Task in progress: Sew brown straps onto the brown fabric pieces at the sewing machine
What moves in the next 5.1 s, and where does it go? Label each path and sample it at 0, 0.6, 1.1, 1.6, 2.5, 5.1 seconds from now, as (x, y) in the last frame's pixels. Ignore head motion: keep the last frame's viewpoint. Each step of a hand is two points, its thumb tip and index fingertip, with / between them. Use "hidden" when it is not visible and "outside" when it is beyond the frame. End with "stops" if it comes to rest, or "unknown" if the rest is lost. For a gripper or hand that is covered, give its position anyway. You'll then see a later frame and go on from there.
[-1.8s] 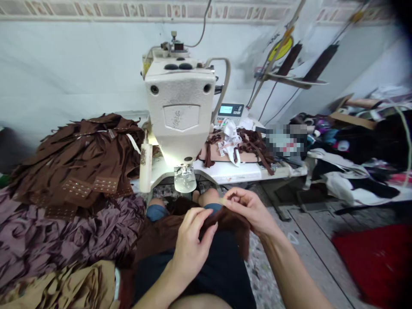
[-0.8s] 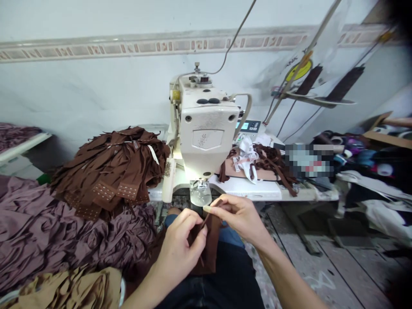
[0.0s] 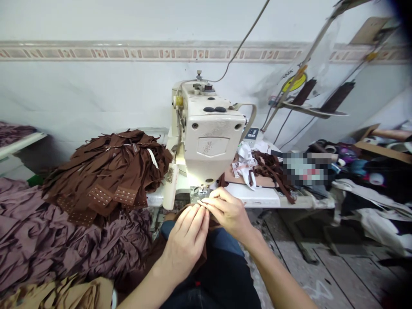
brown studded fabric piece: (196, 240) (204, 239) (209, 248) (206, 245) (202, 236) hidden
left hand: (201, 229)/(211, 215) (210, 224)/(215, 209) (211, 222)/(213, 205) (209, 218)/(211, 200) (205, 243)/(207, 253) unknown
right hand: (207, 202)/(200, 203) (214, 213)/(205, 199) (216, 216)/(219, 230) (214, 213)/(214, 223) (217, 211)/(209, 213) (255, 162)/(258, 166)

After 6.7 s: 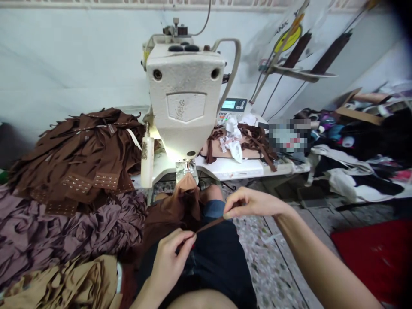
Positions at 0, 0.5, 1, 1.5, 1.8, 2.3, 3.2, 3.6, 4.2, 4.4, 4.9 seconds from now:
brown studded fabric piece: (173, 215) (173, 215) (177, 210) (174, 212) (178, 215) (180, 219) (179, 207) (175, 221) (168, 237) (178, 225) (179, 215)
brown strap: (210, 225) (208, 213) (195, 230) (193, 184) (196, 184) (196, 190) (191, 188) (191, 192) (203, 199) (193, 184) (190, 174)
left hand: (192, 239)/(196, 239) (194, 239)/(198, 227) (192, 195)/(193, 184) (190, 197)/(195, 185) (185, 196)/(195, 183) (189, 194)/(196, 177) (175, 189)/(175, 187) (181, 197)/(180, 206) (193, 210)/(198, 208) (190, 195)/(191, 205) (192, 199)/(193, 184)
right hand: (225, 217)/(222, 217) (211, 201)/(216, 208) (189, 234)/(197, 238) (186, 173)/(192, 178) (198, 183)/(198, 194) (201, 190)/(199, 203) (192, 196)/(193, 205) (186, 207)/(202, 210) (195, 190)/(198, 192) (192, 175)/(196, 177) (193, 164)/(191, 165)

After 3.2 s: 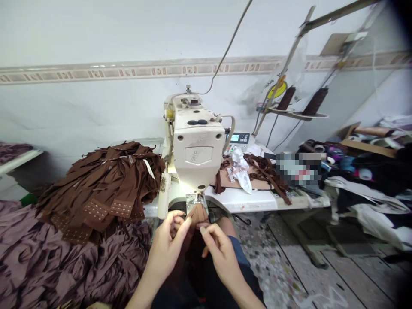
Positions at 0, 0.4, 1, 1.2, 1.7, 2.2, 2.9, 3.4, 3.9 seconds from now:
brown studded fabric piece: (192, 240) (189, 255) (183, 272) (192, 258) (193, 248) (191, 250) (194, 239) (206, 266) (203, 275)
brown strap: (202, 220) (203, 224) (215, 233) (205, 215) (201, 204) (203, 201) (224, 210) hidden hidden
left hand: (187, 220)/(186, 218) (193, 229)/(191, 240) (205, 245)/(210, 244) (201, 227)/(203, 239) (204, 232)/(205, 216) (207, 224)/(203, 205) (166, 255)/(162, 261) (182, 253)/(178, 258) (205, 257)/(205, 259)
right hand: (204, 229)/(205, 240) (198, 241)/(214, 246) (207, 222)/(209, 225) (204, 206)/(207, 208) (204, 195)/(202, 196) (201, 188)/(201, 187) (223, 227)/(225, 227) (236, 244)/(240, 242) (203, 242)/(205, 249)

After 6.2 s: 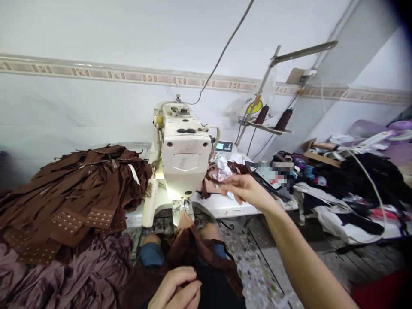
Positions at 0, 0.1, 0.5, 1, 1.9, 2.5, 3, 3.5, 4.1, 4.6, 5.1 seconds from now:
brown studded fabric piece: (187, 249) (187, 249) (187, 249) (188, 252) (184, 254) (185, 262) (188, 259) (184, 257) (188, 266) (189, 282) (193, 264)
brown strap: (218, 185) (223, 237) (222, 292) (195, 279) (191, 223) (192, 230) (193, 231) (182, 235) (188, 229) (191, 223) (188, 210)
right hand: (220, 186)/(219, 187) (222, 231)/(221, 236) (224, 288)/(226, 286) (195, 281)/(204, 292) (188, 211)/(194, 215) (195, 224)/(193, 230) (194, 219)/(193, 227) (201, 229)/(198, 238) (196, 227)/(198, 218) (191, 208)/(193, 212) (189, 195)/(186, 196)

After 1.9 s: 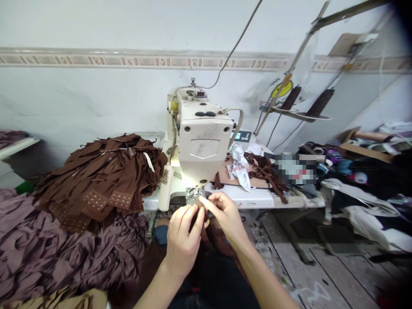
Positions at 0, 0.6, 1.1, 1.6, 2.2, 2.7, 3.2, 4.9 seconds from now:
brown studded fabric piece: (198, 239) (199, 246) (202, 244) (198, 241) (203, 250) (203, 265) (207, 249) (201, 265)
brown strap: (205, 211) (206, 218) (207, 218) (196, 221) (202, 216) (205, 211) (202, 198) hidden
left hand: (196, 221)/(204, 210) (196, 216)/(206, 204) (198, 214)/(204, 202) (186, 220)/(186, 205) (198, 225)/(195, 228) (200, 223)/(207, 224) (200, 225)/(204, 208) (193, 239)/(196, 237)
right hand: (202, 200)/(208, 204) (209, 212)/(206, 218) (209, 207)/(207, 215) (216, 217)/(211, 226) (210, 215)/(213, 207) (206, 197)/(207, 201) (203, 184)/(200, 185) (221, 252)/(222, 251)

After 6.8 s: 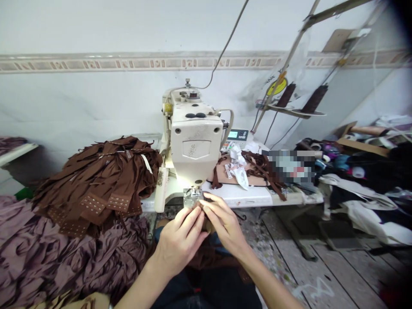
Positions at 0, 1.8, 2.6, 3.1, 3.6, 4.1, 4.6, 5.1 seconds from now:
brown studded fabric piece: (203, 244) (194, 253) (181, 252) (190, 267) (192, 260) (208, 277) (189, 277) (194, 253)
brown strap: hidden hidden (221, 243) (207, 247) (210, 248) (218, 250) (203, 251) hidden
left hand: (203, 230)/(207, 214) (211, 280)/(215, 270) (175, 239)/(176, 248) (207, 253)/(205, 266) (207, 255)/(211, 261) (213, 266)/(216, 266) (201, 263)/(204, 251) (185, 234)/(194, 227)

